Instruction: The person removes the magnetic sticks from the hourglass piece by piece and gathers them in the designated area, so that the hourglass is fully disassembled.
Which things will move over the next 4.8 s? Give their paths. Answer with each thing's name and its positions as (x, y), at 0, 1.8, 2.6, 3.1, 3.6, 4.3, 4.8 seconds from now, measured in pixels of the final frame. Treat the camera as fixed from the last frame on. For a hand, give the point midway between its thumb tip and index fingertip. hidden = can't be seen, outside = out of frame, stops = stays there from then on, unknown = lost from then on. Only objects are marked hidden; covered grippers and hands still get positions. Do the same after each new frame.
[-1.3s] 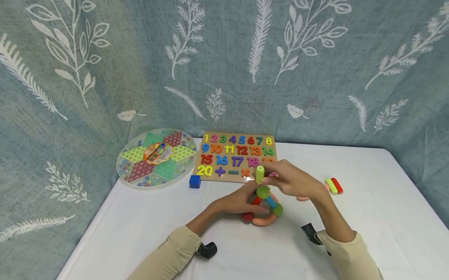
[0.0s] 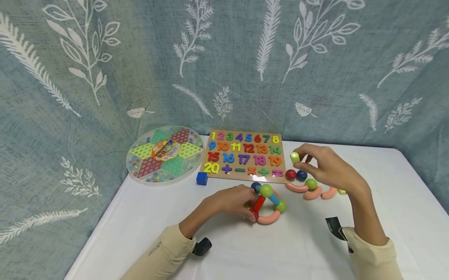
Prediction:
light green magnetic stick: (295, 159) (350, 185) stops
green magnetic ball: (266, 191) (266, 191) (266, 191) (266, 189) (263, 189) (274, 179) (306, 157)
left hand: (245, 213) (249, 204) stops
right hand: (283, 163) (335, 175) (265, 183) (254, 193) (253, 194) (259, 182) (288, 159)

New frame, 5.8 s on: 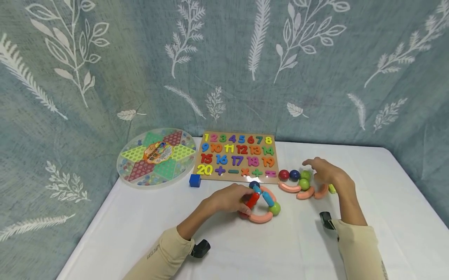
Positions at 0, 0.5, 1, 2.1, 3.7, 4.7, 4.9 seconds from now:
blue magnetic stick: (268, 199) (268, 199) (268, 198) (290, 164) (346, 184) stops
right hand: (298, 171) (282, 173) (261, 202) (277, 166) (333, 172) (248, 191) (248, 191)

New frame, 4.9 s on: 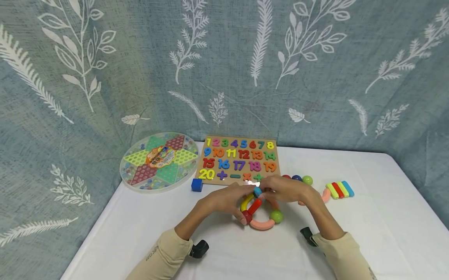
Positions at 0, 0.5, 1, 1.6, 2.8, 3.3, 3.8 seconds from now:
blue magnetic stick: (258, 191) (264, 185) (310, 159) (355, 177) (353, 187) stops
right hand: (250, 196) (256, 188) (296, 164) (345, 180) unknown

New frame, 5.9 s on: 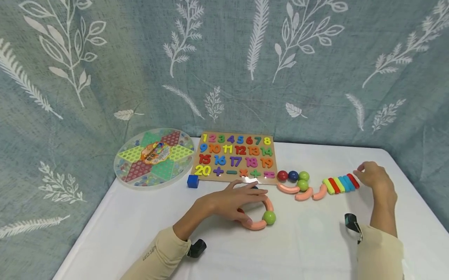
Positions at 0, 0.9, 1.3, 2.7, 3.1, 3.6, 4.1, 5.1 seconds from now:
green magnetic ball: (269, 218) (266, 215) (268, 217) hidden (313, 183) stops
pink curved magnetic stick: (268, 204) (268, 204) (268, 204) (268, 204) (263, 197) (264, 199) (312, 181) (310, 207)
left hand: (249, 208) (248, 207) (247, 210) (241, 204) (242, 203) unknown

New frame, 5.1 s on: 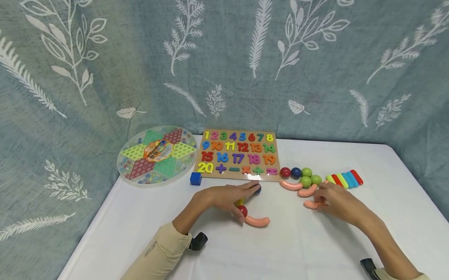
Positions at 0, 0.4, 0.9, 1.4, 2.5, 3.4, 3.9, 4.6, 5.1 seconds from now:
pink curved magnetic stick: (257, 222) (257, 222) (253, 221) (264, 231) (290, 196) (293, 198) stops
dark blue magnetic ball: (257, 190) (257, 190) (257, 190) (257, 190) (257, 190) (259, 199) (297, 162) (286, 167) (287, 167)
red magnetic ball: (242, 211) (242, 211) (242, 211) (242, 210) (241, 211) (239, 221) (242, 224) stops
right hand: (302, 206) (298, 201) (250, 225) (257, 227) (281, 195) (250, 197) (282, 163) (277, 164) (256, 191)

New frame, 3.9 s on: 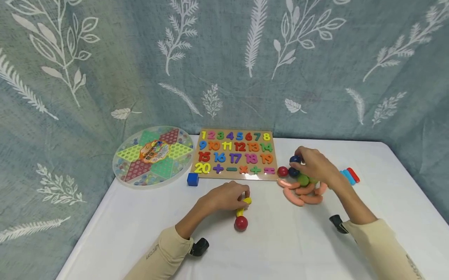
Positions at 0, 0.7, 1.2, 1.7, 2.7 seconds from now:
dark blue magnetic ball: (295, 161) (284, 166) stops
right hand: (280, 162) (274, 163) (254, 190) (234, 222) unknown

